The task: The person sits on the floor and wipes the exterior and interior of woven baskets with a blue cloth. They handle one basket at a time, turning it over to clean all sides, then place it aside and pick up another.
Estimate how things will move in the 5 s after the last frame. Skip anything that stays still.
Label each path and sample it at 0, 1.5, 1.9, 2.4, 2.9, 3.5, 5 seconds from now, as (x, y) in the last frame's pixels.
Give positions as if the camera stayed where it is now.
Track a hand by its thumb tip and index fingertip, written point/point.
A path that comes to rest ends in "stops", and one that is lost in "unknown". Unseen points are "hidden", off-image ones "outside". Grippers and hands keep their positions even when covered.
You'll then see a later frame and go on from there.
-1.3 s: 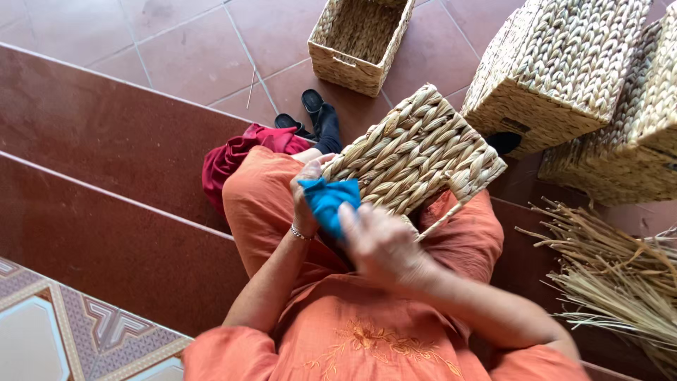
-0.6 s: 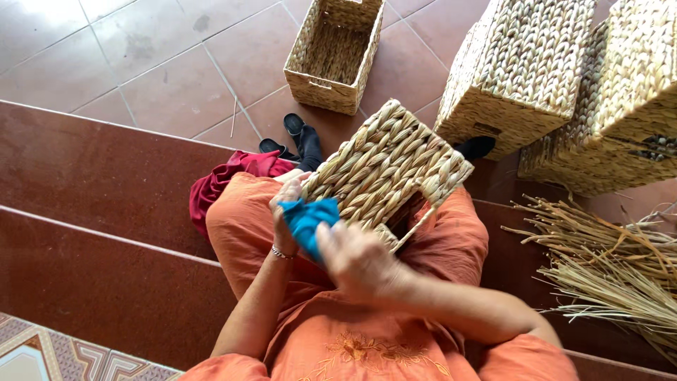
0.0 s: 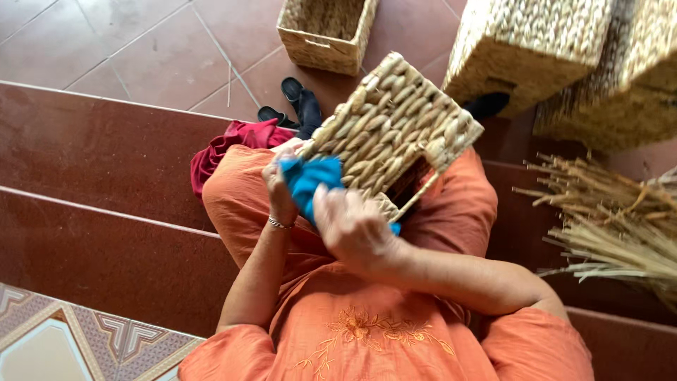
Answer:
woven rectangular basket: (388, 138) (308, 219) (378, 169) (353, 169) (365, 158) (355, 165) (358, 166)
blue cloth: (311, 182) (377, 172) (372, 157) (388, 129) (288, 197) (444, 123) (444, 104)
left hand: (287, 153)/(303, 147) (214, 243)/(236, 226) (259, 179)/(287, 172) (263, 197)/(258, 193) (266, 199)/(261, 190) (325, 143)/(322, 138) (262, 177)/(272, 174)
right hand: (344, 196)/(340, 170) (381, 184)/(377, 160) (375, 197)/(382, 160) (404, 151)/(410, 128) (315, 213)/(304, 191) (441, 141)/(459, 118) (436, 119)/(451, 106)

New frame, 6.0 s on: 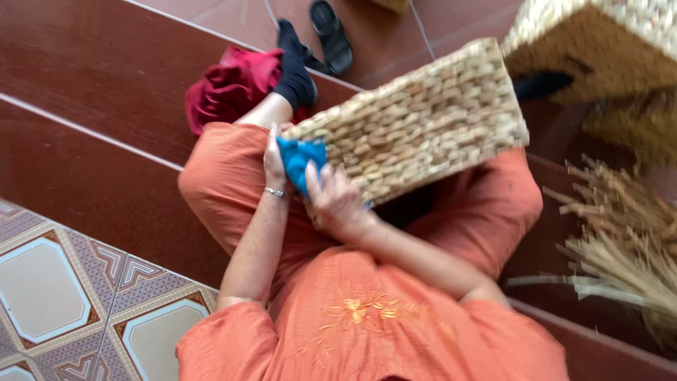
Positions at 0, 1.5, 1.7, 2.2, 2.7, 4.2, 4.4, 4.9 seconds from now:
woven rectangular basket: (407, 129) (408, 125) (407, 127) (394, 140) (403, 144) (404, 117) (404, 111) (399, 109)
blue cloth: (301, 161) (480, 76) (309, 150) (529, 90) (341, 147) (316, 148) (437, 67) (513, 66)
left hand: (274, 125)/(295, 126) (283, 109)/(297, 110) (271, 117)/(294, 112) (271, 131)/(290, 129) (262, 139)/(285, 133) (282, 112)/(278, 113) (301, 128)/(285, 125) (308, 146)/(300, 141)
right hand: (322, 189)/(320, 160) (473, 117)/(486, 108) (331, 182)/(325, 157) (513, 105)/(544, 90) (368, 182)/(365, 153) (332, 174)/(329, 144) (444, 88)/(454, 87) (506, 61)/(501, 59)

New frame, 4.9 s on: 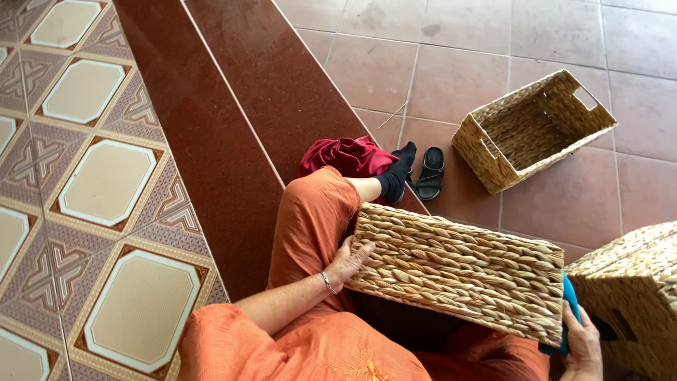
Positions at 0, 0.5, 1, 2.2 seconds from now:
woven rectangular basket: (457, 271) (513, 306) (513, 324) (507, 339)
blue cloth: (568, 307) (525, 301) (455, 291) (582, 308)
left hand: (372, 245)/(365, 236) (397, 230)/(397, 235) (401, 231)/(416, 217) (460, 277)/(468, 252)

